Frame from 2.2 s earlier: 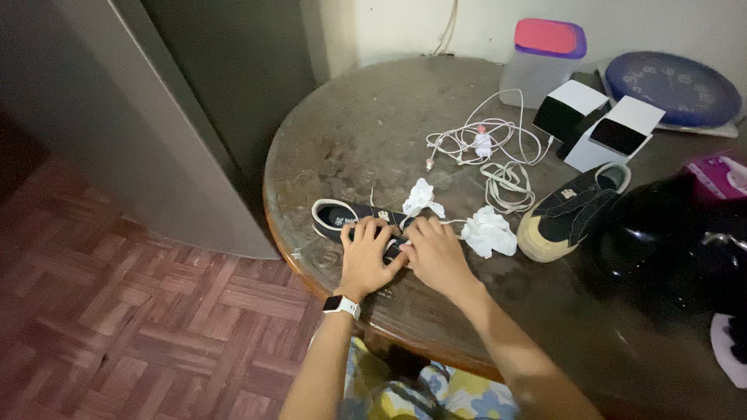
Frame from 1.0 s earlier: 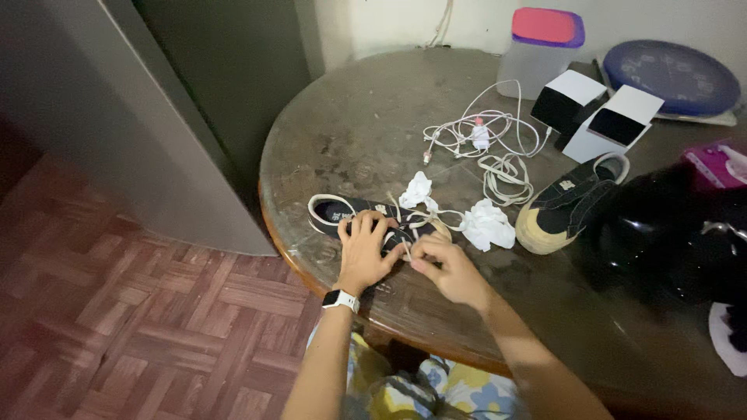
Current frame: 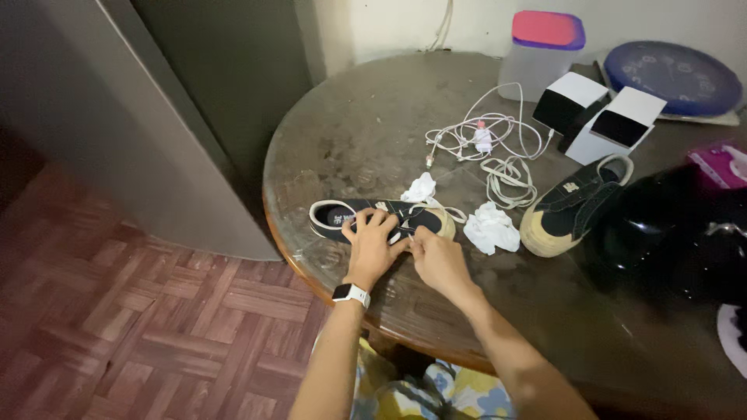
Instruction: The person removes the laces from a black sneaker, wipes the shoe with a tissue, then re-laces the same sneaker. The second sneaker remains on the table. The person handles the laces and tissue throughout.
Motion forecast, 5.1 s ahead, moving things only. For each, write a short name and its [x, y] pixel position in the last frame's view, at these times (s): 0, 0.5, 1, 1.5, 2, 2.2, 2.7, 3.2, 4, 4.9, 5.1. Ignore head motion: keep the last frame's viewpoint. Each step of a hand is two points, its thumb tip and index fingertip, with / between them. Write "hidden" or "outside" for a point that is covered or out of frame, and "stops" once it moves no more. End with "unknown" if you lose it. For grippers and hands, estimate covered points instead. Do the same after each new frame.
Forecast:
off-white shoelace: [414, 222] [419, 231] [413, 223] [419, 228] [409, 226] [422, 218] [396, 244] [421, 226] [429, 217] [455, 202] [437, 224]
left hand: [408, 243]/[396, 223] [412, 240]/[394, 228] [411, 239]/[396, 212] [413, 241]/[397, 209] [410, 240]/[396, 211] [412, 241]/[395, 213] [390, 242]/[395, 225] [380, 246]/[393, 237] [375, 249]/[387, 241] [378, 242]/[385, 235] [376, 243]/[382, 236]
right hand: [411, 242]/[419, 245] [416, 212]/[418, 221] [410, 218]/[410, 219] [412, 208]/[416, 211] [420, 248]/[425, 248] [456, 236]/[456, 242] [410, 224]/[402, 216] [447, 202]/[440, 202] [477, 175]/[476, 176] [509, 172]/[510, 172] [444, 206]/[443, 197]

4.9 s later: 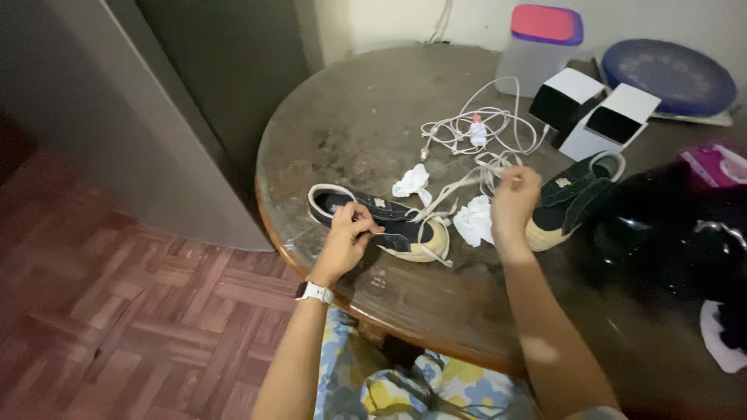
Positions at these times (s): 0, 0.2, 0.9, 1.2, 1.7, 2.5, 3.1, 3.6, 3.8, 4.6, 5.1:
off-white shoelace: [449, 198] [430, 220] [429, 228] [438, 232] [462, 239] [444, 224] [451, 238] [471, 236] [472, 238] [450, 254] [474, 249]
left hand: [370, 237]/[377, 230] [368, 238]/[374, 231] [411, 240]/[399, 230] [414, 236]/[398, 226] [406, 221]/[407, 217] [401, 222]/[403, 213] [393, 209]/[394, 202] [393, 210]/[392, 201] [391, 210]/[391, 200] [390, 204]/[386, 198] [384, 206]/[387, 198]
right hand: [504, 169]/[505, 169] [437, 202]/[437, 193] [418, 227]/[418, 225] [452, 236]/[450, 235] [484, 223]/[487, 210] [443, 204]/[440, 205] [492, 238]/[496, 234] [414, 218]/[414, 213] [423, 226]/[420, 214] [472, 270]/[466, 268] [402, 211]/[409, 200]

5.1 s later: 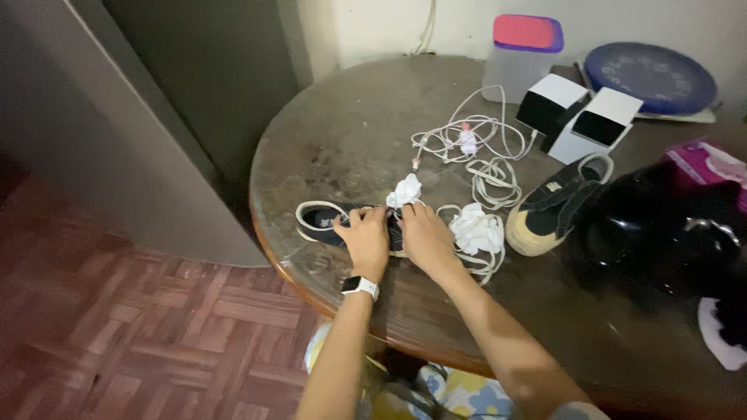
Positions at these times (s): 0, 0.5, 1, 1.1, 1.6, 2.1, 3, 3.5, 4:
off-white shoelace: [470, 257] [465, 265] [482, 266] [494, 268] [496, 252] [437, 251] [406, 236] [450, 289] [448, 278]
crumpled white tissue: [476, 226] [476, 226] [476, 226] [476, 226] [476, 226] [476, 226] [476, 226] [459, 207] [444, 212]
left hand: [380, 217]/[382, 210] [382, 217]/[382, 211] [427, 254]/[436, 238] [463, 292]/[478, 285] [472, 234]/[475, 226] [422, 215]/[425, 214] [294, 183]/[291, 182] [373, 201]/[372, 198] [445, 214]/[436, 215]
right hand: [398, 222]/[404, 211] [466, 236]/[473, 238] [505, 249]/[506, 230] [508, 243]/[509, 227] [517, 238]/[510, 223] [448, 250]/[437, 236] [495, 246]/[480, 242] [473, 215]/[474, 210] [471, 214]/[454, 211]

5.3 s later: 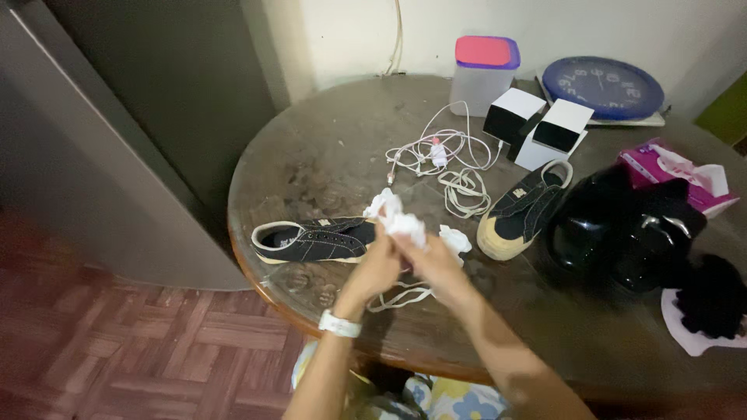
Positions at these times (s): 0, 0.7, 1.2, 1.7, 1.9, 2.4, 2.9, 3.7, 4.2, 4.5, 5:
off-white shoelace: [402, 294] [407, 288] [401, 286] [426, 287] [422, 288] [387, 250] [388, 231] [392, 220] [400, 244] [384, 224] [362, 227]
crumpled white tissue: [403, 224] [417, 222] [412, 242] [430, 231] [472, 209] [394, 255] [444, 251] [445, 240] [431, 254] [447, 241] [401, 246]
left hand: [399, 245]/[384, 200] [374, 226]/[373, 223] [401, 242]/[376, 209] [417, 249]/[402, 231] [399, 255]/[401, 258] [370, 201]/[374, 205] [308, 189]/[313, 188] [326, 200]/[333, 200] [424, 245]/[416, 225] [348, 215]/[348, 226] [395, 244]/[393, 245]
right hand: [407, 235]/[398, 241] [423, 242]/[415, 213] [409, 218]/[392, 216] [440, 197]/[430, 214] [481, 177]/[471, 186] [379, 218]/[376, 235] [419, 240]/[428, 256] [437, 223]/[458, 251] [427, 220]/[429, 244] [444, 227]/[460, 253] [393, 253]/[393, 223]

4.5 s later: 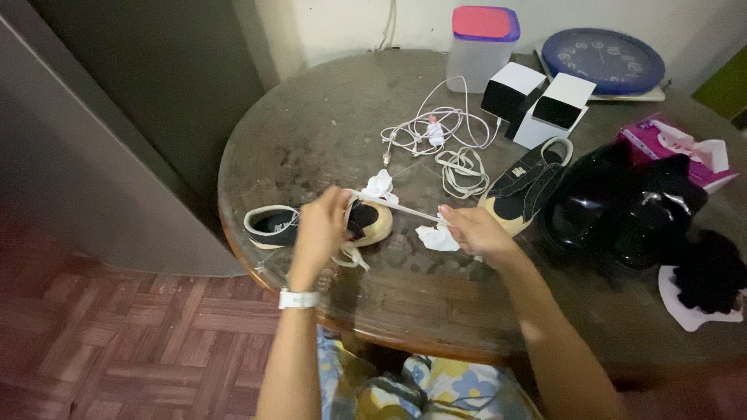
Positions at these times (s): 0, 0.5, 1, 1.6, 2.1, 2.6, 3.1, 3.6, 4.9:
off-white shoelace: [383, 207] [361, 210] [366, 216] [384, 224] [421, 189] [420, 202] [409, 201] [479, 216] [470, 178]
crumpled white tissue: [447, 223] [400, 228] [440, 234] [420, 231] [468, 267] stops
left hand: [345, 198]/[346, 209] [395, 226]/[393, 227] [336, 205]/[326, 219] [403, 214]/[393, 225] [377, 165]/[400, 172] [335, 144]/[356, 162] [320, 185]/[327, 203] [471, 233]/[457, 192] [437, 207]/[436, 205]
right hand: [445, 208]/[461, 235] [393, 236]/[392, 205] [427, 233]/[431, 235] [403, 230]/[398, 208] [443, 216]/[437, 200] [419, 215]/[400, 228] [449, 218]/[439, 216] [475, 199]/[467, 194] [470, 159]/[464, 163]

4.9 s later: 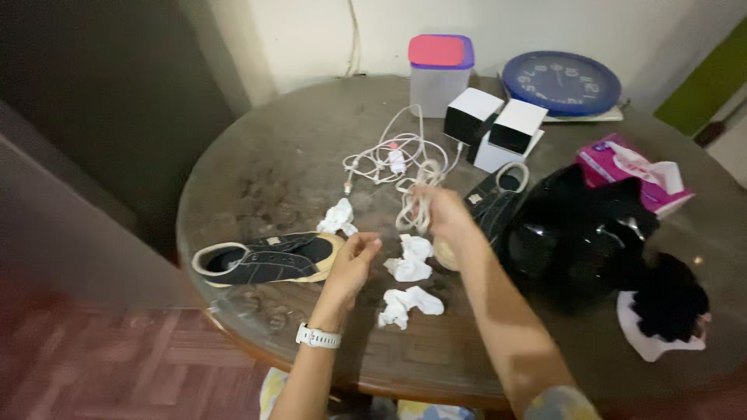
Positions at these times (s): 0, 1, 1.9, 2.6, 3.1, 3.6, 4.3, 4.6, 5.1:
black sneaker with tan toe: [272, 259] [266, 269] [302, 255] [308, 257] [314, 264] [323, 264] [298, 252] [294, 256] [289, 259]
crumpled white tissue: [409, 306] [365, 268] [361, 265] [325, 227] [341, 229] [361, 234] [274, 300] [314, 228] [284, 247]
small crumpled white tissue: [338, 218] [338, 218] [314, 187] stops
left hand: [379, 241]/[380, 238] [248, 276]/[239, 265] [299, 241]/[298, 241] [298, 248]/[302, 245] [313, 253]/[315, 261] [327, 259]/[322, 271] [285, 242]/[290, 246] [285, 244]/[286, 249] [281, 245]/[278, 252]
right hand: [418, 188]/[412, 192] [373, 260]/[376, 254] [370, 257]/[375, 252] [329, 232]/[328, 223] [348, 233]/[342, 218] [369, 236]/[368, 223] [299, 301]/[287, 296] [322, 234]/[318, 222] [308, 248]/[297, 239]

